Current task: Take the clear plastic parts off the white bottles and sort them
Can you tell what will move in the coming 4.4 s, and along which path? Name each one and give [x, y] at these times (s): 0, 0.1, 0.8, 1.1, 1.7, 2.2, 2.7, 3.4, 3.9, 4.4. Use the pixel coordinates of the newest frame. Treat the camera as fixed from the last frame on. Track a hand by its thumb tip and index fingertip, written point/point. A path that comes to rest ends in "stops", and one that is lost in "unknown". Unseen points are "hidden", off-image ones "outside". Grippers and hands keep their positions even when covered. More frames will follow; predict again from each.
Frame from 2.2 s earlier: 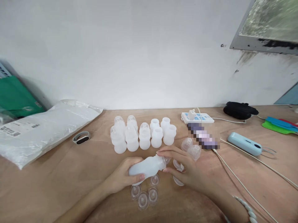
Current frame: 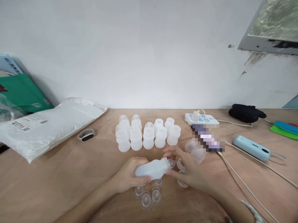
clear nipple with screw collar: [169, 164] [168, 165] [167, 164] [166, 165] [166, 163] [168, 167] [163, 156] [164, 157] [164, 164] [194, 104]
white baby bottle: [151, 169] [151, 169] [151, 170] [151, 170] [150, 170] [151, 171] [147, 162] [148, 163] [149, 170] [171, 107]
clear dome cap: hidden hidden hidden hidden hidden hidden [192, 145] [180, 150] [169, 163] [200, 102]
left hand: [155, 178]/[145, 177] [155, 178]/[145, 177] [155, 178]/[145, 177] [156, 177]/[145, 177] [155, 177]/[144, 177] [156, 181]/[152, 173] [149, 169]/[147, 160] [149, 170]/[148, 159] [152, 177]/[149, 169] [141, 171]/[148, 155]
right hand: [166, 169]/[164, 154] [168, 163]/[164, 153] [171, 156]/[165, 149] [168, 162]/[163, 151] [167, 169]/[162, 154] [165, 169]/[166, 167] [188, 141]/[187, 141] [182, 151]/[180, 144] [163, 172]/[160, 160] [189, 106]/[192, 97]

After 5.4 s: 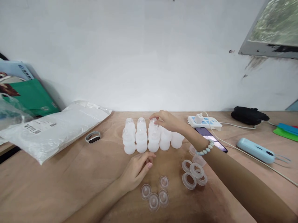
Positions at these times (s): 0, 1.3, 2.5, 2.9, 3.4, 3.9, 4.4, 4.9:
white baby bottle: [165, 141] [162, 151] [155, 158] [153, 155] stops
clear silicone nipple: [164, 181] [164, 181] [165, 179] [165, 174] [165, 174] [165, 174] [163, 173] [161, 178]
clear screw ring: [188, 165] [188, 165] [188, 165] [188, 165] [188, 162] [166, 174] [162, 174] [157, 179]
left hand: [151, 162]/[155, 160] [158, 173]/[153, 153] [152, 164]/[151, 153] [153, 162]/[150, 150] [156, 166]/[149, 149] [149, 166]/[147, 157] [162, 195]/[159, 168] [161, 193]/[157, 174]
right hand: [155, 122]/[150, 123] [172, 145]/[177, 151] [167, 181]/[166, 183] [190, 167]/[186, 163] [190, 164]/[183, 162] [167, 178]/[164, 172] [164, 173]/[167, 177] [165, 178]/[171, 185]

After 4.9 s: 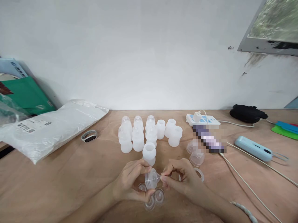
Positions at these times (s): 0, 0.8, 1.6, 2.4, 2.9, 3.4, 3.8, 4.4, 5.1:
white baby bottle: [149, 153] [149, 153] [148, 162] [149, 165] [147, 164] [151, 167] [147, 160] [149, 164] [151, 168]
clear silicone nipple: [156, 178] [167, 174] [169, 155] [171, 159] [169, 158] [172, 163] [167, 150] [170, 159] [173, 165]
clear screw ring: [150, 179] [159, 174] [165, 157] [166, 160] [165, 159] [168, 164] [162, 153] [165, 161] [168, 166]
left hand: [156, 193]/[152, 173] [148, 173]/[141, 151] [149, 166]/[148, 154] [150, 169]/[148, 158] [150, 166]/[148, 156] [152, 172]/[151, 160] [149, 162]/[147, 153] [151, 168]/[148, 157] [153, 173]/[151, 160]
right hand: [160, 178]/[166, 185] [161, 182]/[159, 172] [169, 160]/[162, 153] [165, 165]/[163, 157] [166, 164]/[162, 158] [166, 154]/[172, 169] [167, 159]/[162, 170] [164, 163]/[160, 155] [164, 163]/[165, 162]

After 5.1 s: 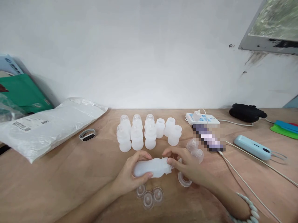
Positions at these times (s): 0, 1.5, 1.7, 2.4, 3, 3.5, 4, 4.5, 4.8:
white baby bottle: [150, 168] [149, 166] [151, 169] [154, 167] [146, 161] [146, 164] [148, 163] [162, 138] [161, 138]
clear silicone nipple: [172, 164] [170, 159] [171, 162] [168, 155] [166, 150] [168, 154] [169, 153] hidden hidden
clear screw ring: [167, 165] [165, 161] [165, 163] [168, 163] [160, 153] [162, 157] [163, 157] hidden hidden
clear dome cap: hidden hidden hidden hidden [199, 137] [169, 154] [169, 153] [167, 126] [164, 126]
left hand: [151, 172]/[150, 160] [150, 170]/[150, 160] [152, 175]/[154, 165] [152, 174]/[155, 169] [147, 163]/[147, 156] [147, 168]/[147, 160] [150, 170]/[150, 158] [150, 168]/[151, 157] [149, 166]/[151, 159]
right hand: [163, 162]/[164, 161] [162, 164]/[162, 163] [162, 159]/[166, 167] [164, 155]/[173, 169] [196, 135]/[198, 137] [167, 159]/[163, 150] [168, 157]/[165, 148] [166, 129]/[164, 123] [164, 127]/[163, 121]

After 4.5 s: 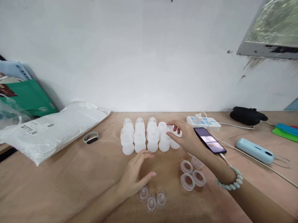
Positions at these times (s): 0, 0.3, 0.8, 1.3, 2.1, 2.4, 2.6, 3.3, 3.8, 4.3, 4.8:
clear silicone nipple: [144, 193] [144, 193] [144, 192] [151, 164] [160, 169] [161, 171] [162, 172] [165, 177] [164, 177] [165, 173] [177, 165]
clear screw ring: [187, 167] [187, 167] [186, 167] [184, 166] [161, 169] [161, 171] [161, 172] [160, 179] [160, 177] [162, 173] [177, 167]
left hand: [154, 170]/[155, 160] [152, 169]/[154, 162] [149, 221]/[149, 198] [158, 171]/[154, 165] [164, 178]/[162, 157] [166, 182]/[164, 158] [167, 181]/[169, 164] [163, 186]/[160, 180] [163, 183]/[167, 174] [164, 179]/[166, 165] [160, 170]/[159, 163]
right hand: [169, 132]/[167, 126] [167, 130]/[165, 124] [191, 164]/[188, 167] [185, 163]/[184, 167] [163, 174]/[157, 168] [166, 171]/[159, 174] [166, 172]/[160, 174] [170, 168]/[171, 176] [159, 191]/[156, 171] [165, 179]/[160, 168] [180, 143]/[179, 144]

